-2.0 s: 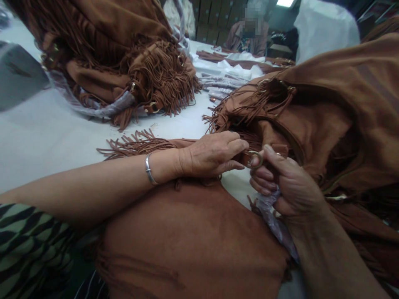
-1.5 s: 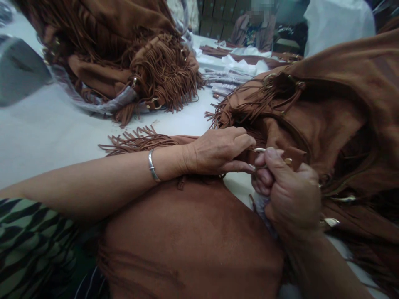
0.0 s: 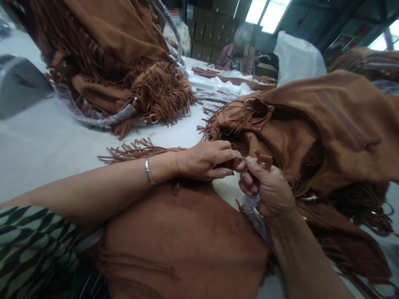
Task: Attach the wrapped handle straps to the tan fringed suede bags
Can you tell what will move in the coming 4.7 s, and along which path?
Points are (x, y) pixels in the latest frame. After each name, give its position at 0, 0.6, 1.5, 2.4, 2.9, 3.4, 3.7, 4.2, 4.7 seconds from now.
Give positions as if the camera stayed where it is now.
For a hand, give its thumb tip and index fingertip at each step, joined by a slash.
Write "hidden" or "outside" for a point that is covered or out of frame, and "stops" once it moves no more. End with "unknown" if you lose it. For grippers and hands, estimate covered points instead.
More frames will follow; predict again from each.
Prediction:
tan fringed suede bag: (186, 235) (183, 238) (192, 243) (190, 246) (192, 245) (193, 244) (191, 240) (194, 247) (192, 250)
plastic-wrapped handle strap: (254, 214) (239, 203) (294, 221) (287, 233) (286, 232) (277, 229) (272, 223) (279, 226) (270, 226)
left hand: (232, 174)/(239, 162) (232, 172)/(240, 154) (250, 174)/(229, 162) (233, 179)/(228, 169) (231, 177)/(228, 169) (228, 174)/(228, 166) (227, 178)/(228, 174) (233, 180)/(227, 168) (224, 185)/(226, 182)
right hand: (245, 157)/(240, 168) (245, 158)/(243, 168) (269, 163)/(251, 177) (240, 190)/(237, 195) (237, 187)/(245, 199) (237, 176)/(239, 188) (237, 177)/(240, 187) (245, 176)/(246, 183) (241, 180)/(253, 195)

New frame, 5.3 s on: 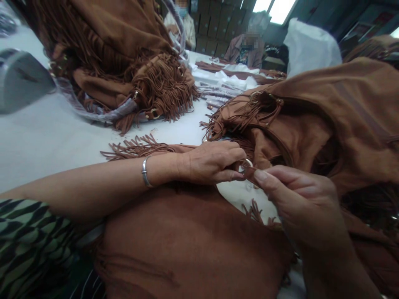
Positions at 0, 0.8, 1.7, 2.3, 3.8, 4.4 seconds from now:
tan fringed suede bag: (192, 237) (196, 249) (196, 247) (185, 231) (187, 223) (188, 213)
plastic-wrapped handle strap: (281, 216) (283, 225) (279, 210) (315, 224) (357, 196) (322, 156)
left hand: (245, 179)/(239, 166) (239, 185)/(236, 187) (237, 193)/(240, 185) (253, 151)/(249, 145) (300, 151)/(293, 155) (266, 127)/(258, 129)
right hand: (251, 172)/(250, 182) (247, 181)/(254, 188) (247, 168)/(253, 176) (341, 173)/(320, 177) (373, 229)/(359, 234) (369, 198)/(364, 207)

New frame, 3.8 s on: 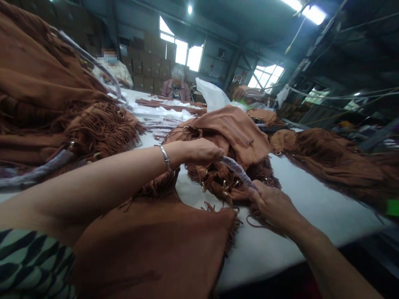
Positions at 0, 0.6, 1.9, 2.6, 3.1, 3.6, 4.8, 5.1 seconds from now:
tan fringed suede bag: (153, 245) (153, 237) (152, 245) (155, 218) (164, 215) (164, 215) (164, 215) (159, 263)
plastic-wrapped handle strap: (240, 174) (222, 159) (257, 176) (252, 151) (253, 143) (243, 130) (232, 165) (222, 170)
left hand: (213, 159)/(211, 162) (193, 148)/(190, 150) (217, 157)/(216, 160) (219, 151)/(209, 153) (225, 153)/(218, 156) (252, 137)/(239, 145) (227, 169)/(222, 166) (241, 231)/(226, 217)
right hand: (250, 188)/(249, 194) (243, 173)/(244, 179) unknown

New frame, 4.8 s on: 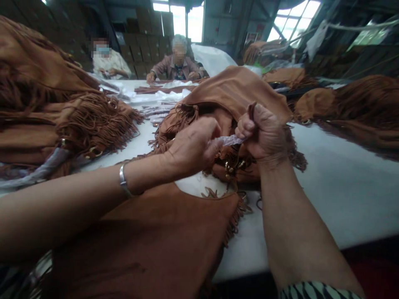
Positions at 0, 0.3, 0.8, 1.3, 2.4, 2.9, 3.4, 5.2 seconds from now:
tan fringed suede bag: (143, 241) (156, 253) (138, 253) (135, 237) (128, 247) (120, 249) (123, 253) (126, 257)
plastic-wrapped handle strap: (229, 140) (216, 149) (204, 148) (182, 139) (176, 137) (176, 141) (179, 143) (190, 146)
left hand: (222, 146)/(217, 143) (246, 218)/(230, 202) (198, 178)/(217, 160) (180, 170)/(202, 162) (192, 167)/(194, 144) (189, 171)/(200, 158) (191, 153)/(202, 162) (195, 162)/(202, 164)
right hand: (249, 101)/(251, 115) (244, 121)/(240, 126) (225, 138)/(225, 142) (204, 144)/(204, 153) (200, 148)/(201, 156) (202, 149)/(198, 150) (204, 154)/(200, 152) (207, 153)/(207, 151)

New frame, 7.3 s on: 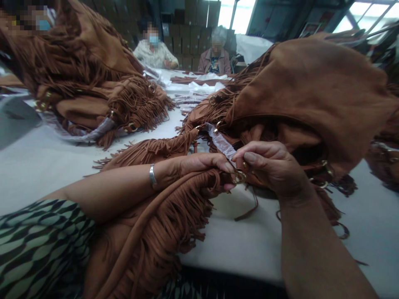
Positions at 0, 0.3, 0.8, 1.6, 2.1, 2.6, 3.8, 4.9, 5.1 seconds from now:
tan fringed suede bag: (147, 224) (153, 229) (149, 229) (145, 233) (140, 226) (139, 211) (138, 205) (140, 217) (140, 218)
plastic-wrapped handle strap: (223, 145) (229, 148) (227, 148) (232, 148) (224, 143) (210, 133) (217, 137) (205, 134) (208, 135)
left hand: (229, 169)/(235, 181) (233, 177)/(238, 186) (233, 179)/(235, 190) (236, 176)/(230, 187) (232, 164)/(217, 172) (227, 158)/(215, 156) (221, 146)/(218, 153) (220, 152)/(215, 154) (222, 155)/(215, 157)
right hand: (243, 155)/(239, 159) (243, 168)/(236, 166) (248, 172)/(244, 168) (243, 175)/(249, 180) (239, 163)/(235, 161) (231, 154)/(228, 144) (235, 156)/(234, 147) (226, 154)/(220, 146) (229, 154)/(222, 146)

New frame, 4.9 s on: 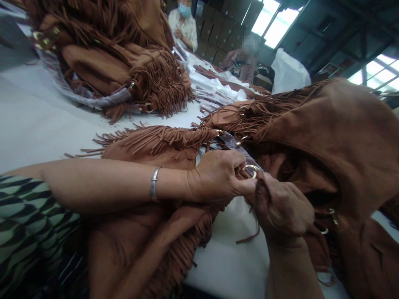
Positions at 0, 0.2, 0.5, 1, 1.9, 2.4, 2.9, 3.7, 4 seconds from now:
tan fringed suede bag: (147, 224) (146, 225) (147, 225) (147, 221) (155, 218) (152, 220) (160, 212) (152, 206) (152, 207)
plastic-wrapped handle strap: (240, 151) (241, 153) (242, 155) (240, 153) (244, 162) (241, 158) (248, 160) (266, 165) (256, 164)
left hand: (256, 179)/(244, 176) (255, 182)/(242, 179) (257, 186)/(239, 185) (254, 185)/(239, 185) (244, 191)/(235, 188) (245, 187)/(231, 193) (261, 165)/(249, 161) (248, 175)/(245, 157) (251, 172)/(238, 159)
right hand: (256, 180)/(260, 174) (258, 181)/(259, 173) (256, 182)/(257, 174) (257, 182)/(258, 172) (257, 189)/(257, 194) (251, 180)/(245, 183) unknown

